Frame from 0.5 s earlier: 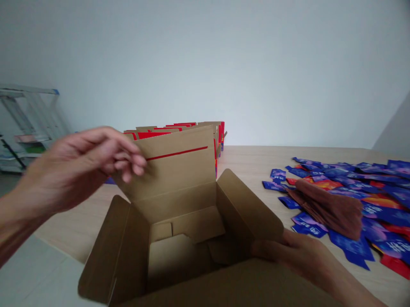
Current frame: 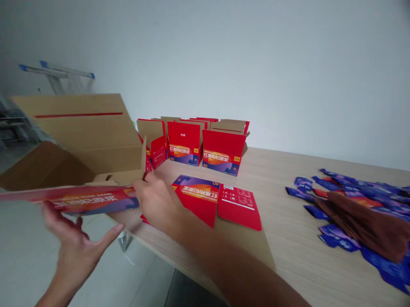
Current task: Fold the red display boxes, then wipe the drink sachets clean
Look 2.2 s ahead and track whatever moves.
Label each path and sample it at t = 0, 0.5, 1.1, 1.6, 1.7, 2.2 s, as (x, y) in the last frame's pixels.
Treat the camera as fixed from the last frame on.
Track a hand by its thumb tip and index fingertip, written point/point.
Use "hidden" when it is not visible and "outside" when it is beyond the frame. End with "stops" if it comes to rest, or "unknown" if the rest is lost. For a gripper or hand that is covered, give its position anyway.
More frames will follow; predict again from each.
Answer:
red display box: (86, 166) (98, 176) (118, 158) (120, 155) stops
left hand: (127, 224)/(50, 197) (128, 200)/(70, 189) (135, 173)/(96, 163) (139, 182)/(108, 166) (150, 201)/(136, 175) (165, 217)/(170, 192)
right hand: (135, 194)/(132, 195) (159, 225)/(151, 200) (270, 237)/(269, 221) (251, 233)/(248, 209) (251, 228)/(247, 211) (258, 214)/(256, 220)

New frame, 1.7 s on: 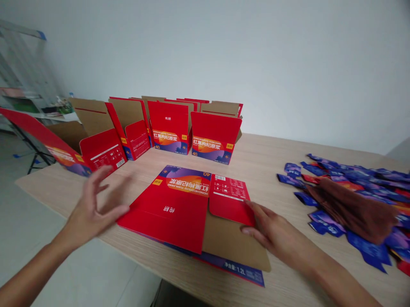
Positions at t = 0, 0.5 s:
left hand: (128, 201)/(107, 170) (145, 223)/(151, 191)
right hand: (245, 223)/(240, 204) (252, 208)/(250, 214)

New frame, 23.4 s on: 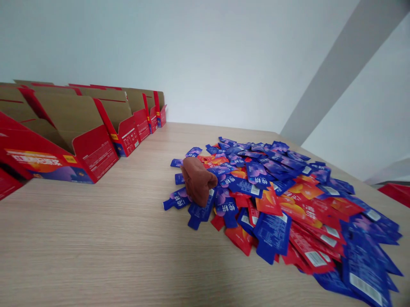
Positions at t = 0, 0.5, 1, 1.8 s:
brown cloth: (198, 180) (198, 180) (198, 180) (204, 165)
pile of blue and red drink sachets: (282, 200) (282, 200) (282, 200) (269, 184)

